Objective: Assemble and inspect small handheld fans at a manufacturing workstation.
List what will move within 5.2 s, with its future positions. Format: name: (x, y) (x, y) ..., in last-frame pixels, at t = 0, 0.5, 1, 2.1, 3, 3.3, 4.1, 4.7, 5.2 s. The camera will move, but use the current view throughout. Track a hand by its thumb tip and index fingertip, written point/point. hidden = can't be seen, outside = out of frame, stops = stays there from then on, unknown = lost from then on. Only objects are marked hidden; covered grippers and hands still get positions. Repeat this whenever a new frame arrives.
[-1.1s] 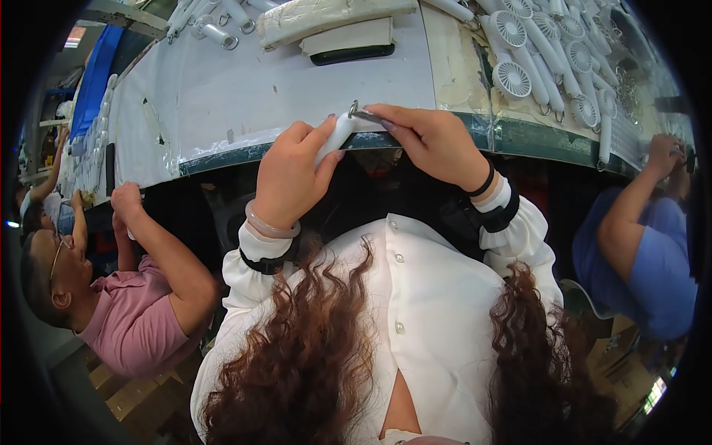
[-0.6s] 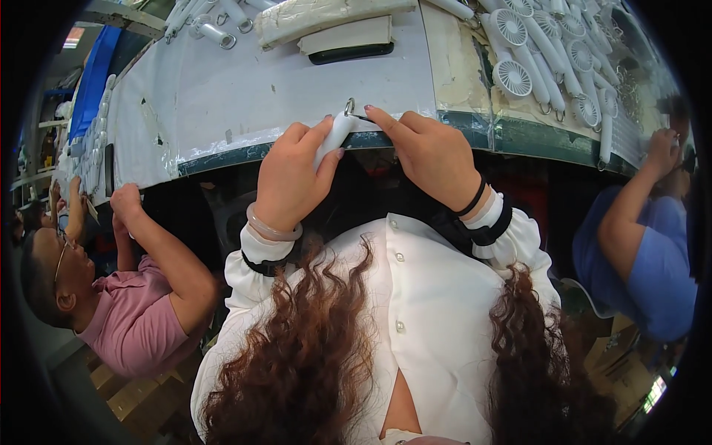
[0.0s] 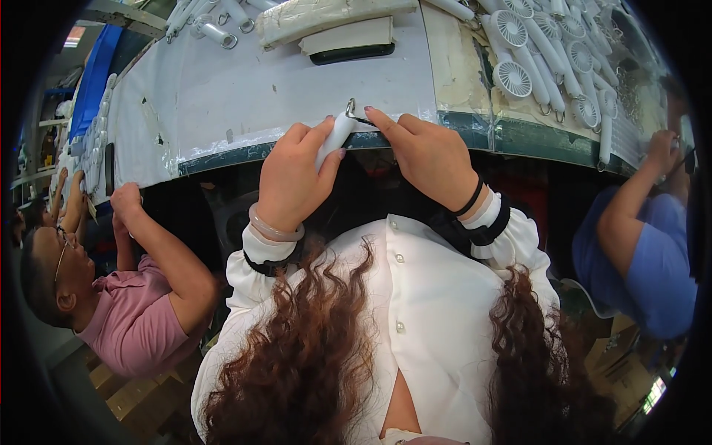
white handheld fan: (333, 141) (335, 141) (335, 141) (334, 143) (334, 139) (335, 143) (289, 109) (318, 77) (314, 88)
metal tweezers: (370, 122) (366, 121) (369, 120) (381, 124) (403, 106) (418, 90) (373, 78) (409, 62) (404, 65)
left hand: (338, 155)/(332, 123) (339, 155)/(335, 120) (339, 155)/(334, 121) (335, 157)/(335, 124) (332, 153)/(334, 119) (338, 152)/(339, 121) (302, 107)/(331, 95) (342, 96)/(330, 91) (336, 98)/(324, 105)
right hand: (399, 142)/(367, 111) (401, 146)/(366, 114) (402, 138)/(366, 107) (408, 128)/(380, 112) (408, 117)/(383, 94) (410, 104)/(400, 87) (361, 97)/(346, 88) (389, 77)/(372, 67) (388, 83)/(370, 73)

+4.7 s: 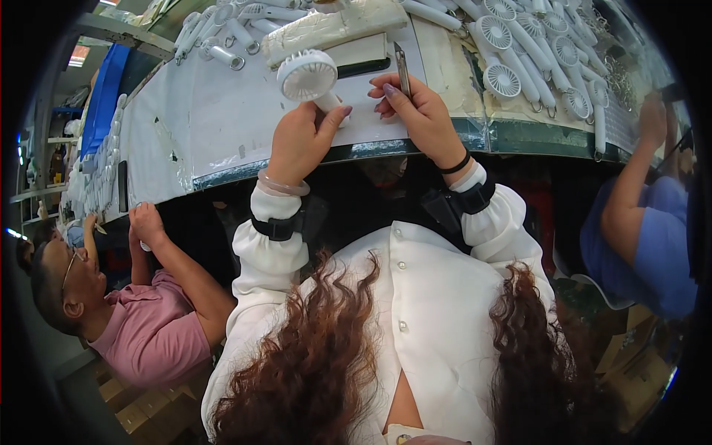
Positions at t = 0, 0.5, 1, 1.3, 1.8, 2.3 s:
left hand: (344, 110)/(332, 106) (338, 112)/(328, 119) (346, 105)/(329, 110) (343, 97)/(327, 111) (345, 110)/(330, 119) (347, 119)/(326, 127)

